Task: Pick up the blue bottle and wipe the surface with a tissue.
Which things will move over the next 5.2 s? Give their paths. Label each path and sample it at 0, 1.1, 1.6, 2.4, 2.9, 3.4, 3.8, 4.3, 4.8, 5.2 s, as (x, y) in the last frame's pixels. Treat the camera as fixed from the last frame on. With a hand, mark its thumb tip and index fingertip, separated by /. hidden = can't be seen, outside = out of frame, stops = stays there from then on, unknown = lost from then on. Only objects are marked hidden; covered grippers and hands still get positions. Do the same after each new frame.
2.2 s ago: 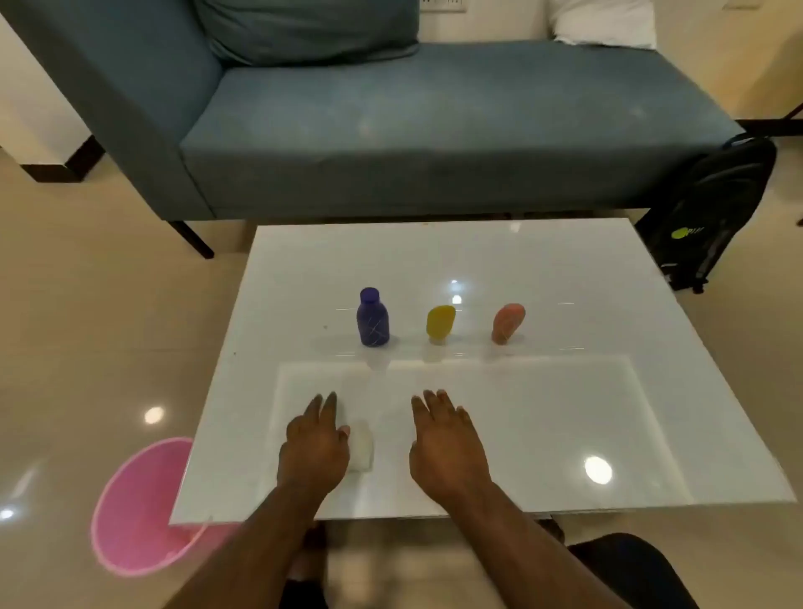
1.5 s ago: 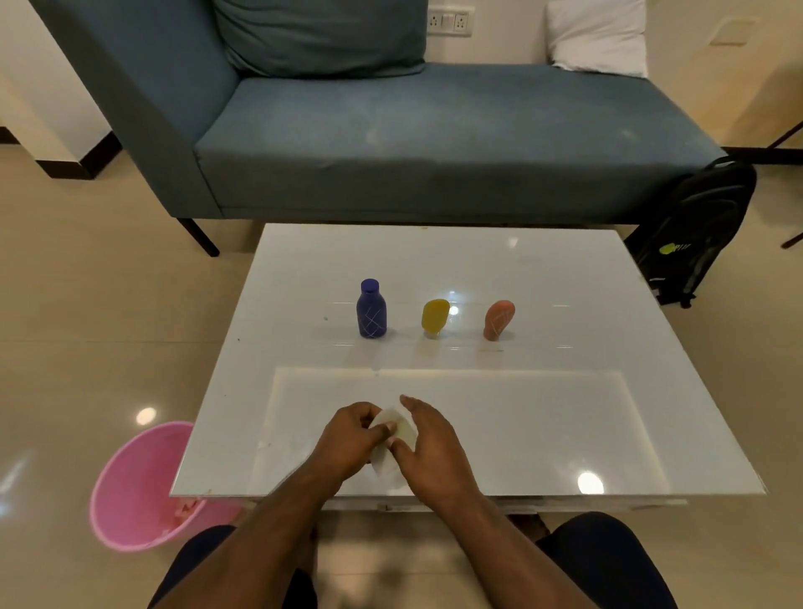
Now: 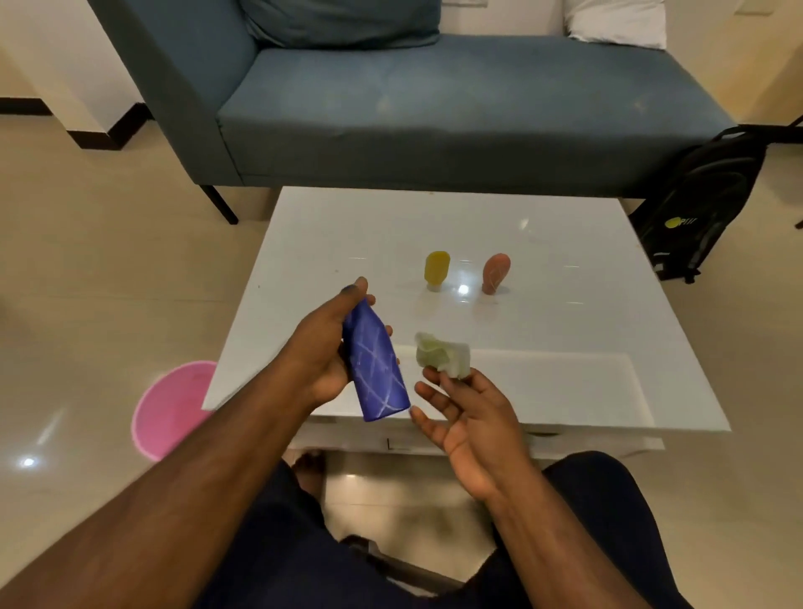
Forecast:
blue lotion bottle: (373, 358) (370, 448) (370, 441) (352, 445) (364, 443) (377, 430) (379, 420) (375, 437) (369, 418) (365, 415)
white tissue: (443, 355) (457, 421) (435, 395) (433, 409) (368, 445) (369, 445) (356, 455) (373, 413) (355, 446) (366, 436)
left hand: (369, 284)/(378, 302) (356, 402)/(396, 390) (349, 402)/(396, 401) (342, 408)/(386, 396) (369, 411)/(384, 412) (334, 401)/(387, 399) (322, 398)/(384, 398) (323, 401)/(394, 414) (322, 395)/(385, 402) (341, 396)/(388, 404)
right hand: (440, 376)/(435, 364) (471, 428)/(473, 399) (449, 391)/(448, 378) (442, 410)/(441, 397) (384, 477)/(362, 442) (377, 480)/(366, 450) (373, 499)/(349, 472) (363, 467)/(351, 441) (361, 498)/(344, 460) (374, 470)/(356, 451)

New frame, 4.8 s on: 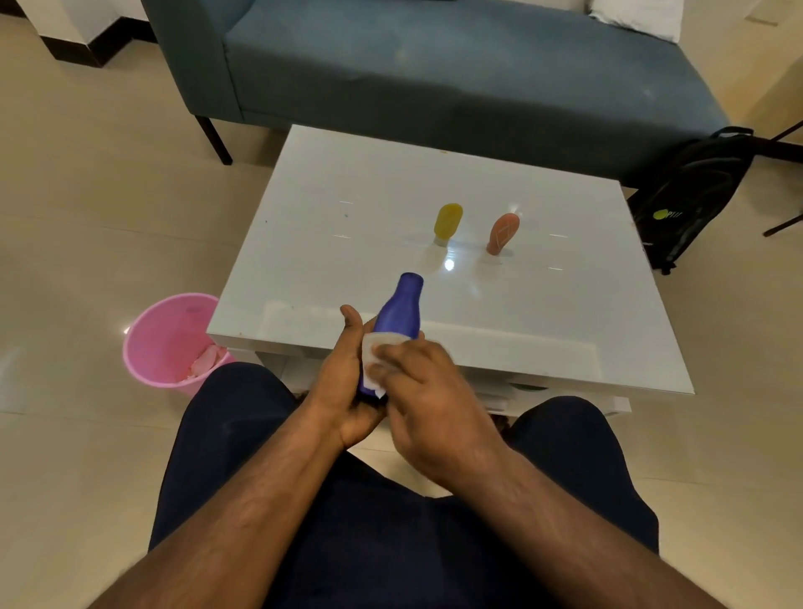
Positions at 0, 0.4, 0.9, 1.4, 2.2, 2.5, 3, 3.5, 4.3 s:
white tissue: (380, 358) (392, 350) (374, 367) (376, 371) (388, 370) (409, 325) (398, 333) (374, 368) (405, 323)
left hand: (352, 308)/(406, 326) (370, 312)/(410, 326) (353, 312)/(400, 323) (355, 315)/(402, 329) (359, 317)/(402, 323) (384, 322)/(417, 332) (348, 314)/(415, 327) (344, 312)/(409, 323) (371, 318)/(405, 322)
right hand: (388, 399)/(374, 364) (402, 375)/(386, 358) (391, 403)/(372, 381) (385, 398)/(368, 384) (406, 393)/(387, 375) (416, 322)/(411, 326) (408, 361)/(396, 341) (387, 382)/(373, 366) (405, 327)/(399, 321)

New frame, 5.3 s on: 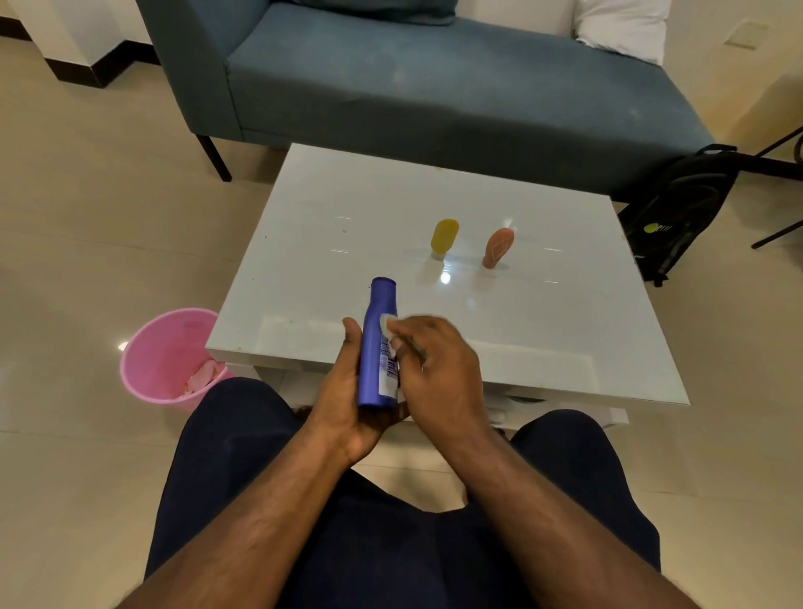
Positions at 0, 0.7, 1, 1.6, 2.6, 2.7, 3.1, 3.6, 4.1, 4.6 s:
blue lotion bottle: (379, 345) (384, 364) (395, 366) (387, 361) (375, 356) (380, 360) (385, 363) (397, 362) (385, 360) (391, 354)
white tissue: (389, 330) (376, 331) (405, 310) (389, 352) (384, 354) (387, 363) (381, 358) (392, 359) (385, 378) (379, 376)
left hand: (364, 325)/(405, 335) (370, 333)/(411, 344) (372, 332)/(406, 352) (377, 331)/(411, 344) (365, 330)/(398, 344) (370, 331)/(405, 347) (369, 339)/(413, 352) (387, 341)/(416, 352) (384, 337)/(399, 344) (341, 328)/(401, 335)
right hand: (399, 336)/(388, 319) (397, 357)/(380, 340) (408, 327)/(399, 313) (396, 349)/(390, 339) (388, 373)/(384, 349) (391, 377)/(388, 354) (383, 380)/(377, 352) (398, 381)/(386, 356) (404, 400)/(381, 377) (392, 408)/(371, 388)

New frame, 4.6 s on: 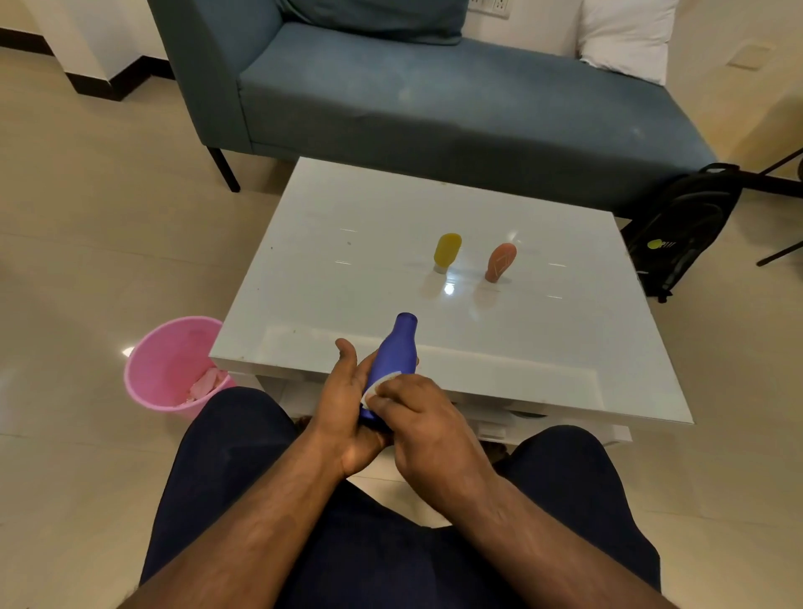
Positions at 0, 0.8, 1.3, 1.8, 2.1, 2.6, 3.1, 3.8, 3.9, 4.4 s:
blue lotion bottle: (391, 367) (396, 379) (396, 372) (407, 369) (410, 368) (401, 370) (406, 372) (381, 369) (378, 366) (367, 364)
white tissue: (379, 389) (399, 341) (413, 333) (419, 336) (432, 334) (408, 356) (424, 333) (374, 370) (369, 395) (374, 400)
left hand: (342, 340)/(402, 348) (345, 339)/(404, 350) (357, 342)/(397, 345) (402, 355)/(407, 345) (426, 380)/(409, 345) (428, 391)/(398, 340) (423, 374)/(408, 341) (358, 341)/(410, 361) (358, 339)/(406, 361) (347, 343)/(381, 351)
right hand: (391, 421)/(371, 401) (402, 387)/(391, 348) (422, 374)/(409, 330) (419, 362)/(411, 334) (437, 359)/(430, 324) (420, 380)/(410, 350) (432, 347)/(423, 324) (383, 394)/(372, 375) (385, 418)/(369, 393) (394, 416)/(376, 396)

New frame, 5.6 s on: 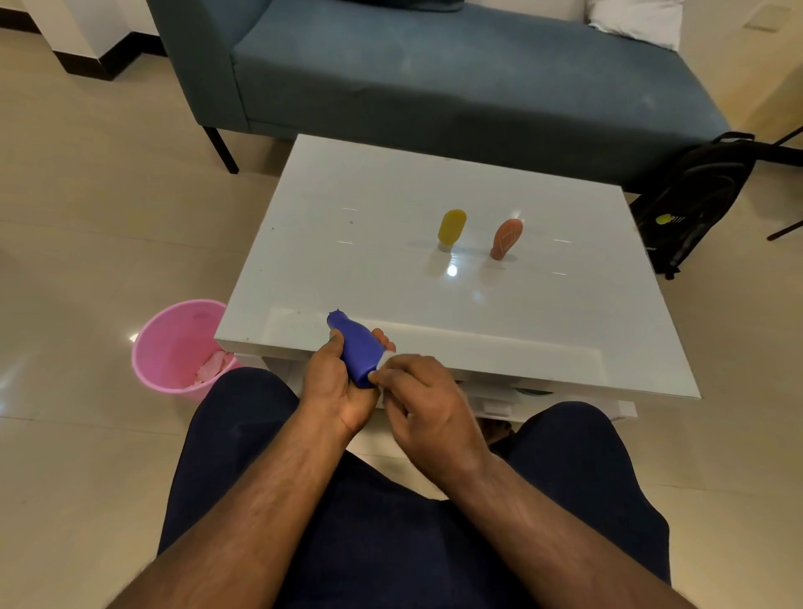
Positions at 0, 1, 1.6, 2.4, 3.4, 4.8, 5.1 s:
blue lotion bottle: (358, 349) (383, 351) (372, 347) (390, 350) (394, 346) (403, 345) (404, 342)
white tissue: (384, 363) (405, 368) (383, 383) (403, 321) (400, 330) (416, 310) (422, 310)
left hand: (349, 330)/(373, 332) (365, 328)/(395, 333) (361, 322)/(388, 334) (384, 323)/(406, 340) (385, 322)/(420, 339) (421, 346)/(410, 308) (423, 350)/(408, 307)
right hand: (388, 392)/(375, 382) (424, 378)/(406, 365) (400, 393)/(386, 377) (411, 320)/(403, 315) (407, 333)/(399, 328) (421, 311)/(419, 303) (420, 307)/(430, 303)

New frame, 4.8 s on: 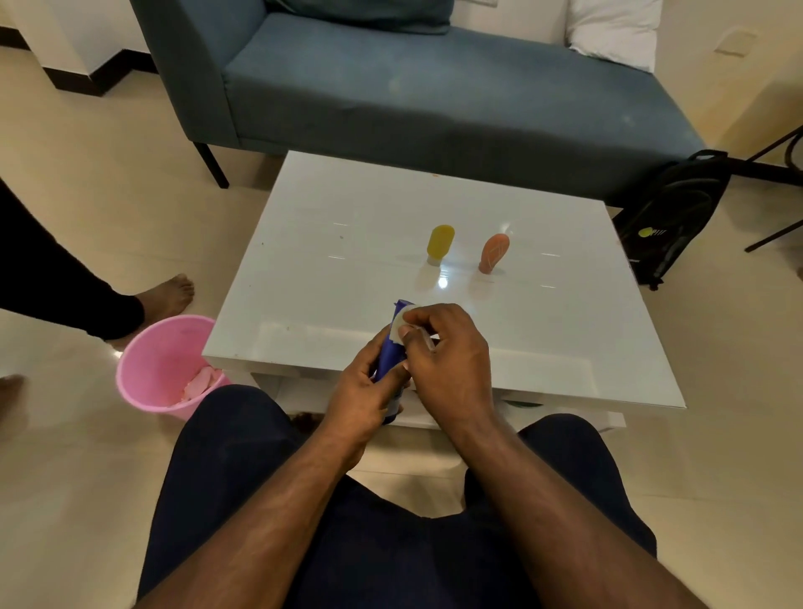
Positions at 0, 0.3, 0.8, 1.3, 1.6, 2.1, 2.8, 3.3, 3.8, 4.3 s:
blue lotion bottle: (391, 360) (392, 357) (396, 361) (403, 371) (393, 368) (394, 370) (376, 360) (363, 364) (357, 366) (356, 365)
white tissue: (404, 325) (410, 326) (414, 322) (423, 309) (409, 324) (411, 326) (387, 386) (379, 378) (367, 387) (366, 385)
left hand: (409, 361)/(398, 324) (411, 365)/(396, 322) (411, 357)/(407, 331) (404, 354)/(415, 344) (394, 347)/(413, 358) (396, 348)/(416, 364) (373, 338)/(398, 342) (357, 345)/(379, 347) (362, 357)/(368, 358) (360, 356)/(366, 356)
right hand: (409, 326)/(406, 319) (408, 323)/(417, 319) (421, 318)/(420, 313) (425, 302)/(428, 297) (417, 319)/(411, 316) (416, 322)/(412, 321) (397, 381)/(389, 374) (389, 386)/(378, 376) (380, 401)/(366, 392) (380, 395)/(368, 388)

